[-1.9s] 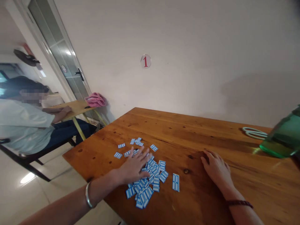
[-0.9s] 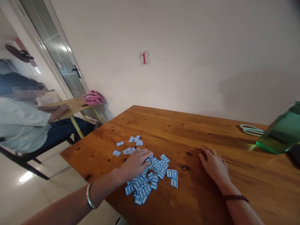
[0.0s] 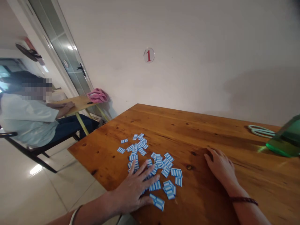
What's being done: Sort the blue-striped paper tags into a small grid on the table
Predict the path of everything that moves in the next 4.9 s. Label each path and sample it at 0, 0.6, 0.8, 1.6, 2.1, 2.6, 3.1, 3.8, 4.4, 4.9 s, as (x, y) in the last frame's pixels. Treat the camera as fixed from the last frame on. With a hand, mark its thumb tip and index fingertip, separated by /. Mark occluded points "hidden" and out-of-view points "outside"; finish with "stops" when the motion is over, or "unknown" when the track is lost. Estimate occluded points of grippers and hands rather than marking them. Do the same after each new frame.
pile of blue-striped paper tags: (152, 169) (148, 164) (149, 164) (156, 168) (152, 164) (153, 166) (154, 167) (155, 170) (154, 168) (154, 173)
left hand: (151, 198)/(157, 173) (134, 157)/(131, 143) (135, 152)/(135, 141) (153, 171)/(154, 152) (158, 173)/(161, 161) (157, 161)/(159, 159) (162, 156)/(163, 156) (149, 166)/(153, 163) (145, 159)/(145, 148) (150, 170)/(148, 152)

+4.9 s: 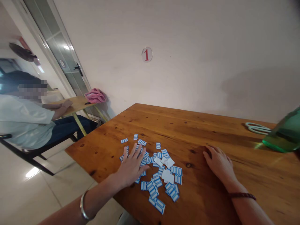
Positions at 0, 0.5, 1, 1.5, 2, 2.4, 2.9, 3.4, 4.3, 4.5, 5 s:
pile of blue-striped paper tags: (154, 172) (152, 162) (154, 173) (155, 173) (155, 172) (155, 173) (154, 170) (152, 167) (160, 174) stops
left hand: (150, 169)/(148, 151) (151, 153)/(148, 140) (151, 157)/(149, 143) (157, 159)/(159, 146) (151, 154)/(152, 152) (169, 160)/(166, 146) (176, 188)/(174, 159) (142, 142)/(140, 134) (148, 151)/(146, 138) (147, 161)/(148, 145) (163, 137)/(166, 137)

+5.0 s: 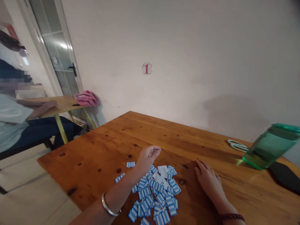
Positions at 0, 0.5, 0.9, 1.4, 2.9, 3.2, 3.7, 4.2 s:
pile of blue-striped paper tags: (154, 191) (152, 193) (150, 197) stops
small stack of blue-striped paper tags: hidden hidden hidden hidden hidden (163, 170) (164, 168) (151, 152)
left hand: (159, 150)/(161, 150) (156, 159)/(161, 161) (158, 161)/(162, 164) (159, 163)/(163, 164) (156, 158)/(158, 163) (157, 158)/(159, 162) (167, 170)/(166, 171) (152, 153)/(152, 153)
right hand: (197, 167)/(196, 162) (182, 168)/(178, 160) (166, 176)/(161, 163) (166, 187)/(159, 171) (160, 181)/(154, 178) (166, 170)/(164, 175) (168, 169)/(167, 176) (173, 169)/(168, 168)

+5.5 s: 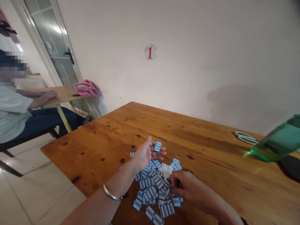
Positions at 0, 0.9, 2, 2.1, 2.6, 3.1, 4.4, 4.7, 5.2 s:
small stack of blue-striped paper tags: (157, 147) (166, 153) (170, 158) (164, 153) (159, 148) (171, 160) (160, 149) stops
left hand: (151, 137)/(159, 144) (168, 154)/(168, 154) (172, 159)/(174, 162) (165, 153)/(168, 155) (161, 148)/(164, 149) (175, 160)/(176, 164) (162, 149)/(165, 150) stops
right hand: (178, 191)/(176, 191) (173, 162)/(172, 166) (175, 160)/(175, 164) (175, 164)/(173, 167) (177, 186)/(170, 183) (177, 159)/(180, 163) (176, 184)/(174, 185) (178, 190)/(171, 184) (178, 189)/(170, 184)

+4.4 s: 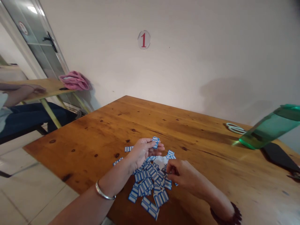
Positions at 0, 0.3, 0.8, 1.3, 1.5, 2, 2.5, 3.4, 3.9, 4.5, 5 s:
small stack of blue-striped paper tags: (156, 142) (156, 143) (157, 144) (157, 143) (157, 144) (160, 146) (161, 147) (168, 152) (167, 151) (146, 133) (143, 131)
left hand: (157, 143)/(160, 143) (158, 144)/(161, 144) (158, 145)/(161, 144) (159, 145)/(161, 144) (159, 144)/(161, 145) (161, 147)/(164, 147) (164, 150)/(166, 149) (172, 153)/(174, 155) (173, 154)/(174, 157) (147, 134)/(150, 132) (144, 132)/(147, 130)
right hand: (171, 175)/(169, 176) (172, 181)/(167, 176) (172, 180)/(166, 175) (173, 180)/(166, 177) (172, 180)/(169, 181) (166, 157)/(167, 162) (169, 151)/(170, 157) (170, 151)/(172, 157) (168, 153)/(169, 159) (166, 164)/(154, 164) (153, 163)/(148, 165)

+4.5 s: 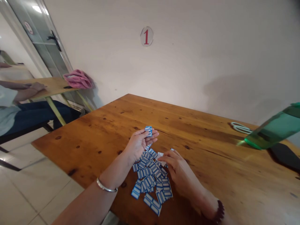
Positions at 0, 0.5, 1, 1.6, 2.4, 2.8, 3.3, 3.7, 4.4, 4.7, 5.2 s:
small stack of blue-striped paper tags: (149, 131) (146, 129) (141, 128) (156, 137) (165, 148) (165, 149) (164, 147) (165, 150) (164, 149) (168, 151) (183, 140)
left hand: (150, 132)/(153, 130) (147, 130)/(150, 128) (143, 128)/(145, 126) (157, 137)/(161, 137) (169, 149)/(170, 152) (169, 149)/(170, 152) (166, 147)/(167, 149) (168, 151)/(170, 154) (171, 151)/(172, 152) (171, 153)/(175, 147) (171, 149)/(181, 147)
right hand: (168, 161)/(157, 162) (156, 161)/(150, 163) (146, 158)/(141, 162) (167, 146)/(166, 149) (168, 152)/(171, 158) (168, 149)/(169, 153) (170, 145)/(172, 150) (168, 147)/(171, 152) (167, 146)/(165, 148) (170, 152)/(167, 156) (185, 140)/(183, 143)

